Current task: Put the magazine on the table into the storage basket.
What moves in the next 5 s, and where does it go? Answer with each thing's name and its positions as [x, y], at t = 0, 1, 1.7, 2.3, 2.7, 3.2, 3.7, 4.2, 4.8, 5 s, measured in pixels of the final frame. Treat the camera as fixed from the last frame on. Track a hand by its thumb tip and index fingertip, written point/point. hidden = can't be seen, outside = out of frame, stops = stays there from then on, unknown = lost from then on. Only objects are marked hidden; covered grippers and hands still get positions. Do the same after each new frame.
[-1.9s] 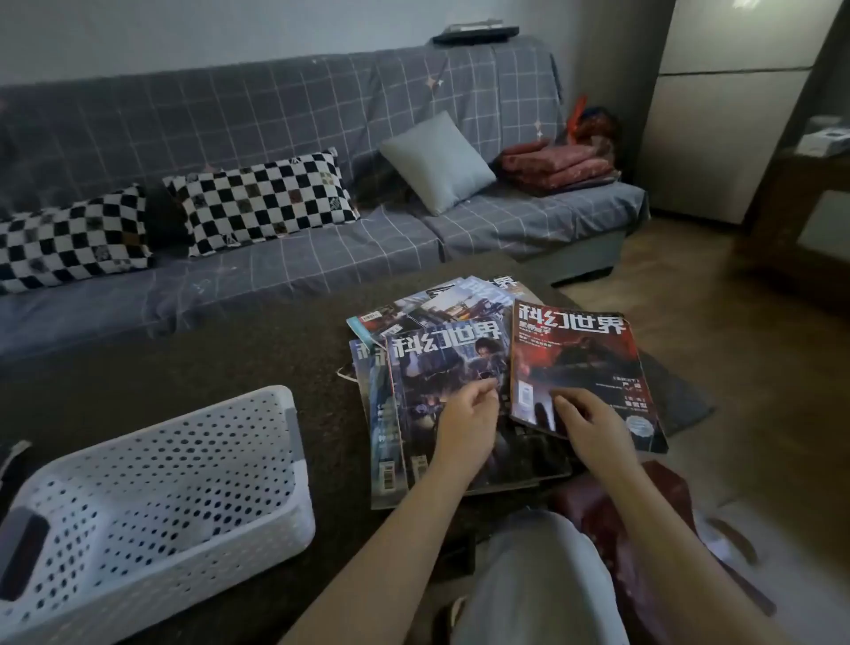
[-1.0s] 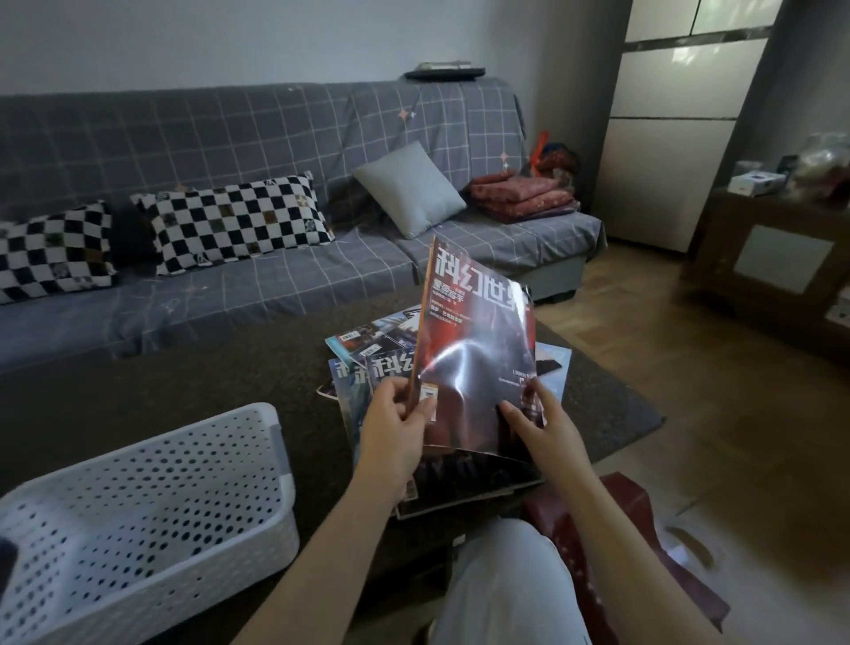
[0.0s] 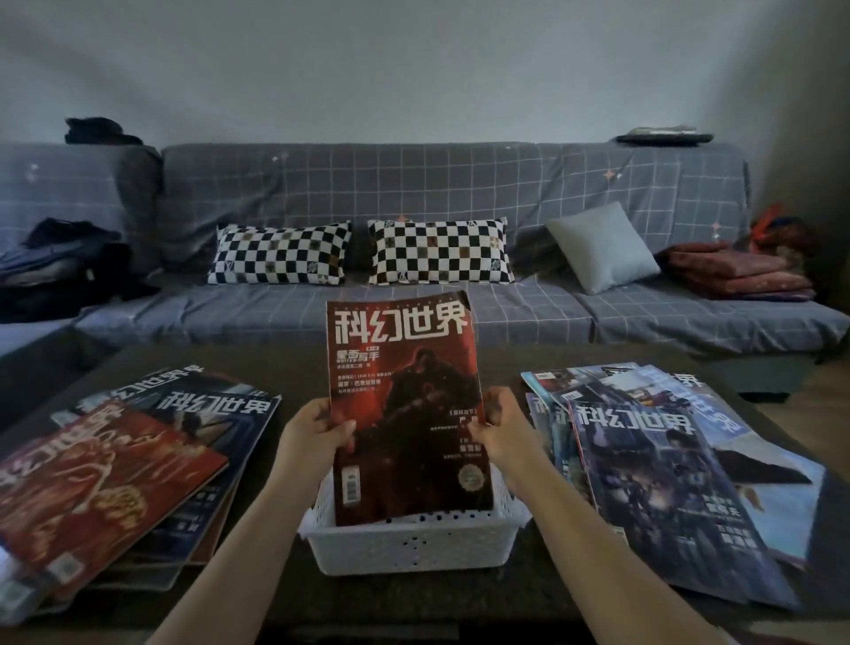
dark red magazine with black figure: [406, 406] [415, 438] [406, 439] [406, 439] [406, 439] [406, 439] [406, 439] hidden hidden hidden
dark purple magazine with sci-fi characters: [664, 489] [664, 489] [664, 489] [663, 483] [677, 492] [570, 405] [429, 393] [424, 434] [415, 439] [415, 438]
left hand: [353, 423]/[349, 406] [383, 428]/[361, 400] [540, 436]/[547, 422] [613, 481]/[595, 453] [624, 473]/[618, 463] [504, 394]/[509, 408] [373, 399]/[372, 389] [366, 437]/[365, 412] [355, 425]/[362, 400] [355, 426]/[364, 403]
right hand: [466, 422]/[476, 395] [453, 422]/[463, 405] [581, 445]/[575, 427] [693, 515]/[723, 498] [723, 517]/[726, 513] [632, 422]/[626, 419] [480, 395]/[487, 388] [467, 428]/[482, 409] [471, 427]/[481, 419] [470, 429]/[481, 421]

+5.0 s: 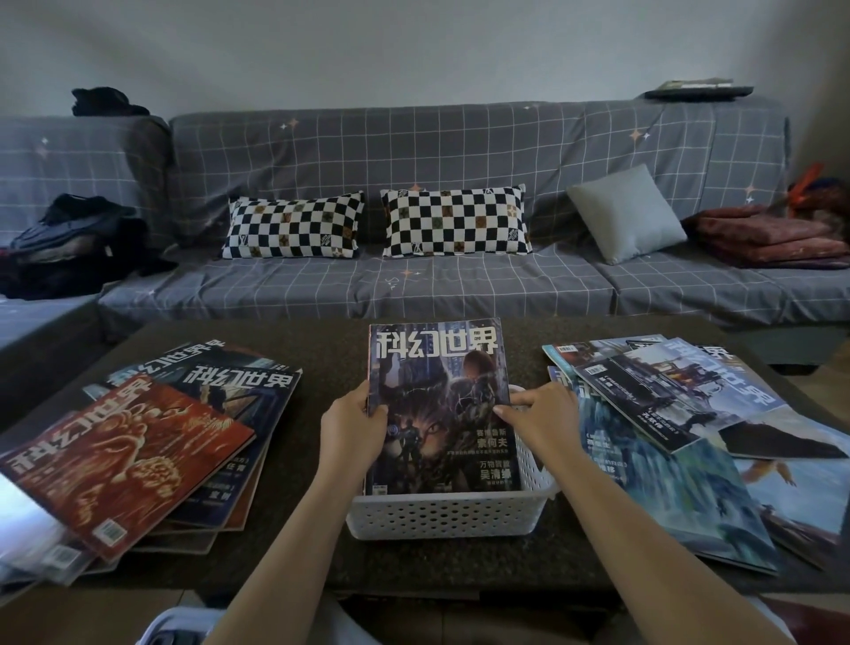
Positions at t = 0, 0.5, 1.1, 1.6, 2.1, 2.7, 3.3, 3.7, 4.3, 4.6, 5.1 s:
lavender magazine with rocket launch tower: [675, 390] [675, 390] [675, 390] [687, 395] [725, 393] [581, 344] [440, 380] [443, 412] [439, 411] stops
left hand: [379, 400]/[388, 377] [495, 394]/[488, 370] [642, 372]/[625, 361] [649, 386]/[607, 357] [670, 376]/[624, 361] [520, 346]/[498, 318] [388, 389]/[372, 377] [388, 402]/[374, 384] [380, 400]/[361, 376] [397, 402]/[369, 377] [555, 412]/[540, 387]
right hand: [495, 403]/[505, 395] [556, 402]/[554, 390] [703, 416]/[713, 413] [701, 417]/[732, 415] [782, 431]/[810, 420] [650, 380]/[670, 354] [490, 397]/[509, 373] [491, 411]/[506, 405] [493, 405]/[504, 409] [488, 404]/[500, 402] [602, 416]/[603, 406]

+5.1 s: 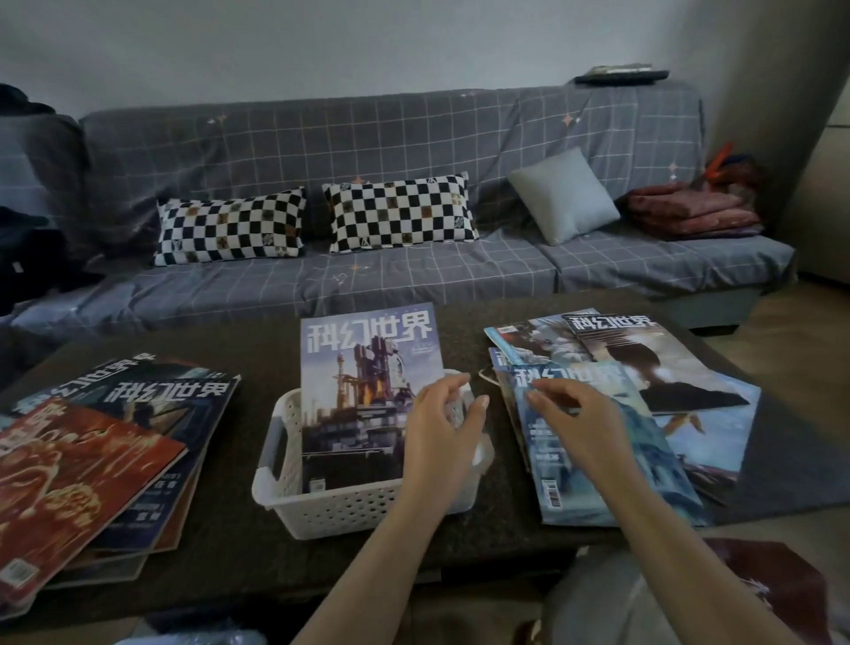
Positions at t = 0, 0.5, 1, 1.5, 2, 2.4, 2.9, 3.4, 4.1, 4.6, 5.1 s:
teal magazine with waterfall landscape: [598, 439] [600, 440] [593, 440] [616, 454] [581, 391] [421, 366] [378, 383] [379, 397] stops
left hand: [482, 391]/[469, 368] [571, 435]/[553, 412] [552, 440]/[530, 416] [572, 456]/[541, 417] [518, 393]/[487, 355] [357, 383]/[347, 364] [328, 398]/[314, 385] [326, 398]/[310, 379] [317, 397]/[318, 392] [388, 398]/[359, 367] [558, 396]/[546, 369]
right hand: [528, 390]/[531, 381] [641, 445]/[653, 433] [646, 449]/[655, 445] [678, 470]/[677, 453] [648, 414]/[649, 400] [486, 383]/[489, 372] [432, 384]/[443, 377] [435, 396]/[447, 378] [432, 394]/[445, 394] [444, 390]/[452, 369] [593, 410]/[595, 400]

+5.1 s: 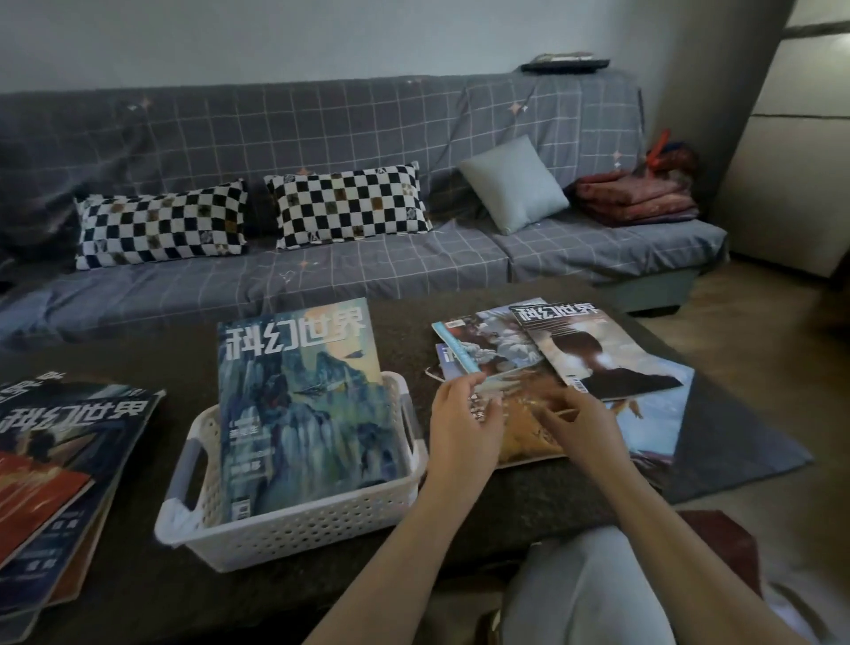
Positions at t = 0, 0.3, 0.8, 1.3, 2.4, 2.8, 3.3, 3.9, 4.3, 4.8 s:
magazine with orange desert and planet: [518, 406] [518, 406] [538, 398] [554, 472] [323, 383] [297, 377] [303, 407] [313, 405] [315, 403] [297, 406]
left hand: [495, 394]/[483, 367] [497, 424]/[467, 394] [487, 406]/[457, 399] [498, 452]/[457, 437] [265, 442]/[239, 402] [265, 428]/[229, 398] [255, 430]/[239, 414] [239, 428]/[240, 413] [277, 433]/[242, 402] [474, 388]/[468, 366]
right hand: [532, 404]/[535, 394] [566, 428]/[575, 419] [569, 427]/[586, 420] [609, 489]/[607, 473] [410, 419]/[418, 390] [360, 408]/[374, 389] [354, 418]/[385, 363] [354, 414]/[388, 359] [355, 411]/[387, 365] [517, 386]/[518, 372]

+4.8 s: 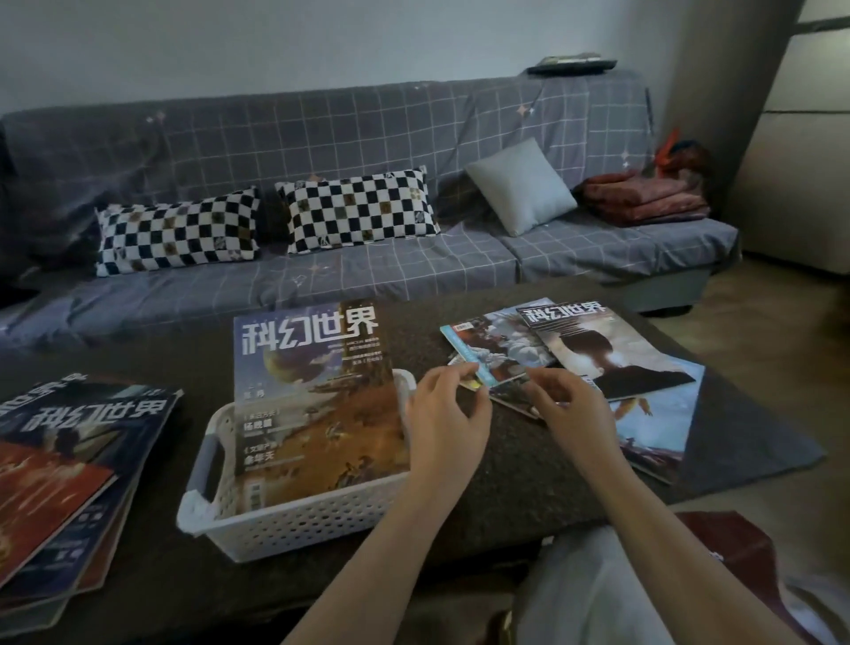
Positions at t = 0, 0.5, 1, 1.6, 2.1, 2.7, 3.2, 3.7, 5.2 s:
magazine with head silhouette at sunset: [598, 350] [598, 350] [601, 346] [565, 356] [452, 334] [323, 362] [330, 398] [332, 399] [307, 392]
magazine with white spiral shells: [502, 343] [502, 343] [502, 343] [502, 343] [502, 343] [502, 343] [502, 343] [502, 343] [532, 331]
left hand: [482, 384]/[475, 362] [587, 386]/[573, 369] [598, 365]/[568, 361] [541, 382]/[525, 363] [390, 381]/[380, 366] [254, 427]/[235, 403] [260, 442]/[238, 404] [256, 430]/[240, 410] [509, 326]/[494, 319]
right hand: [525, 382]/[526, 369] [616, 387]/[623, 378] [618, 388]/[625, 378] [604, 391]/[630, 376] [516, 365]/[534, 351] [377, 393]/[389, 377] [379, 411]/[400, 380] [378, 407]/[392, 371] [553, 351]/[567, 346]

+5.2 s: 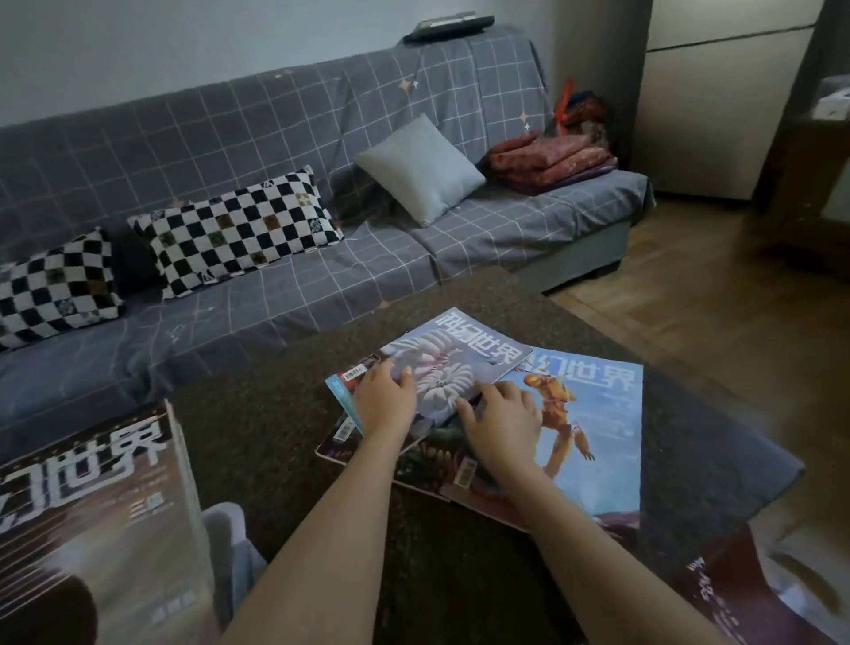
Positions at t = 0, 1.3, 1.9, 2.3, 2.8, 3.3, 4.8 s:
magazine with white spiral shells: [432, 368] [380, 360] outside [39, 635] [69, 623] [85, 612] [97, 590]
left hand: [404, 364]/[388, 356] [298, 348]/[280, 368] outside outside outside outside [489, 451]/[463, 423]
right hand: [460, 393]/[479, 377] [451, 392]/[468, 381] [153, 524]/[161, 506] [163, 562]/[183, 552] [173, 581]/[192, 517] [181, 567]/[216, 514] [591, 499]/[621, 464]

